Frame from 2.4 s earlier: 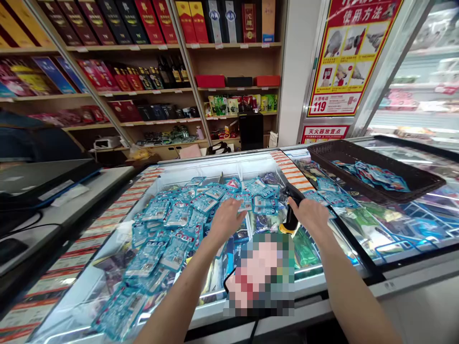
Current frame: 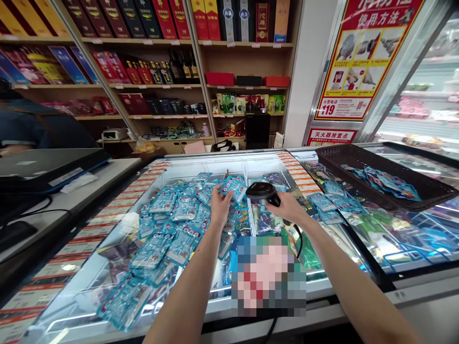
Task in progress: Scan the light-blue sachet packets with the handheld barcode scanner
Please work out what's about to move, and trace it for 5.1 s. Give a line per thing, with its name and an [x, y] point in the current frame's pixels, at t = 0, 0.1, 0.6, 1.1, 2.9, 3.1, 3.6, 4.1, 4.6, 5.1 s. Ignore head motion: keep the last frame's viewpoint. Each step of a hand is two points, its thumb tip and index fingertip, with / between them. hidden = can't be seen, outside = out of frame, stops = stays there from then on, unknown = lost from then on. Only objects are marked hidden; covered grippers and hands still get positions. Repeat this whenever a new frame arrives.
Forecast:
black handheld barcode scanner: [264, 194] [264, 194] [263, 199] [275, 192] [270, 197] stops
right hand: [268, 204]/[271, 204] [270, 204]/[271, 202] [270, 209]/[272, 206] [278, 201]/[281, 202] [276, 209]/[277, 204] [276, 208]/[277, 203] [273, 211]/[274, 209] stops

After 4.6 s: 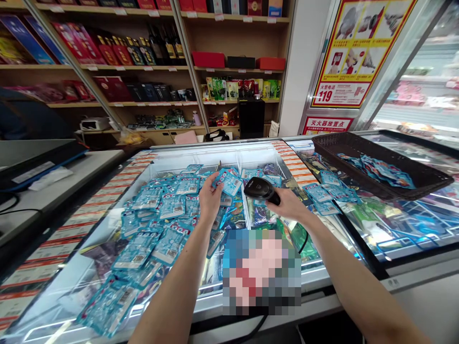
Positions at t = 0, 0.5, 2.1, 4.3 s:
black handheld barcode scanner: [262, 190] [260, 192] [282, 179] [261, 187]
light-blue sachet packet: [229, 182] [230, 182] [256, 175] hidden
left hand: [223, 185]/[218, 173] [224, 184]/[219, 173] [253, 177]/[252, 167] [230, 182]/[224, 180]
right hand: [268, 204]/[270, 202] [267, 204]/[269, 203] [280, 186]/[281, 186] [264, 198]/[268, 198]

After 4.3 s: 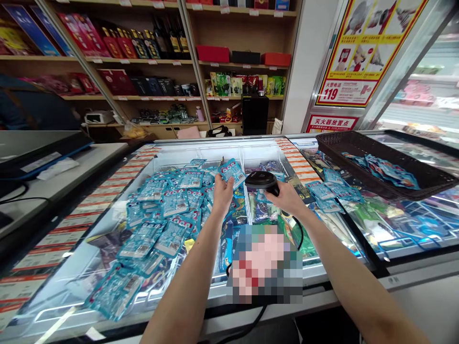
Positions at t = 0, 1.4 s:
black handheld barcode scanner: [264, 183] [273, 176]
light-blue sachet packet: [232, 173] [221, 174]
left hand: [234, 177]/[227, 174] [229, 185]/[231, 176]
right hand: [267, 193]/[270, 194] [270, 183]/[271, 185]

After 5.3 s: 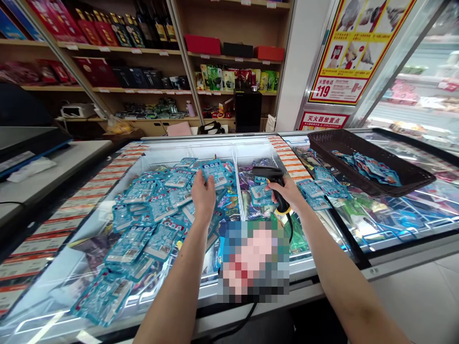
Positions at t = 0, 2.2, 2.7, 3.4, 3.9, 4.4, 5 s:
black handheld barcode scanner: [273, 179] [260, 189] [259, 189] [262, 186] [267, 182] stops
light-blue sachet packet: hidden hidden hidden [233, 182] [231, 187] [259, 196] hidden
right hand: [270, 185]/[269, 185] [265, 201]/[268, 200] [265, 200]/[269, 201] [268, 197]/[271, 197] [271, 193]/[273, 194] stops

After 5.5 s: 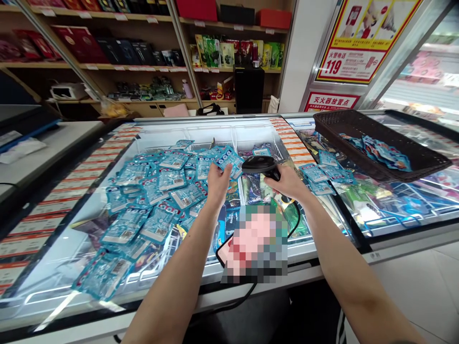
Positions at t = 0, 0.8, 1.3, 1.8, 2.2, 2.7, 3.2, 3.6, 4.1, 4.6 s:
black handheld barcode scanner: [262, 167] [260, 169] [265, 163] [280, 156] [283, 153] [279, 156] [271, 158] [262, 165] [259, 168] [259, 168]
light-blue sachet packet: [230, 163] [230, 163] [219, 163] [229, 162] [262, 157] hidden hidden hidden hidden hidden
left hand: [231, 164]/[224, 171] [231, 165]/[225, 170] [220, 162]/[211, 157] [240, 167]/[243, 157] [264, 167]/[267, 159] [253, 168]/[252, 159] [228, 163]/[222, 157] [226, 163]/[217, 157] [223, 162]/[214, 157] [223, 162]/[213, 157]
right hand: [267, 179]/[271, 181] [266, 181]/[269, 180] [271, 176]/[272, 176] [280, 165]/[282, 169] [282, 163]/[284, 167] [278, 166]/[280, 168] [273, 170]/[276, 173] [265, 176]/[269, 177] [265, 179]/[268, 180] [265, 180]/[269, 180]

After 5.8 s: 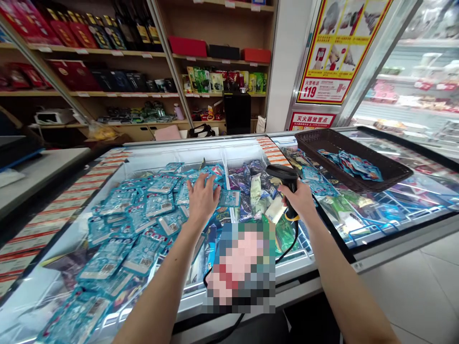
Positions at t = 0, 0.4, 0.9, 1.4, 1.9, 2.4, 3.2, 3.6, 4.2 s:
black handheld barcode scanner: [285, 178] [319, 178] [316, 181] [311, 181] [290, 180] [266, 179] [249, 190] [248, 192] [258, 185]
light-blue sachet packet: [211, 178] [220, 179] [232, 181] [243, 183] [251, 192] stops
light-blue sachet packet: hidden [299, 187] [295, 197] [296, 198] hidden hidden hidden hidden hidden
light-blue sachet packet: [230, 198] [230, 198] [230, 198] [230, 198] [230, 198] [230, 198] [214, 181] [209, 184] [201, 188]
left hand: [220, 187]/[218, 176] [291, 198]/[289, 179] [283, 204]/[288, 191] [285, 208]/[293, 198] [249, 193]/[245, 184] [239, 190]/[230, 175] [216, 186]/[207, 189] unknown
right hand: [282, 186]/[283, 188] [314, 182]/[312, 184] [311, 188]/[308, 190] [306, 186]/[303, 188] [287, 188]/[287, 190] [265, 188]/[267, 190] [254, 203]/[257, 202] [254, 204]/[257, 202] [261, 197]/[264, 199]

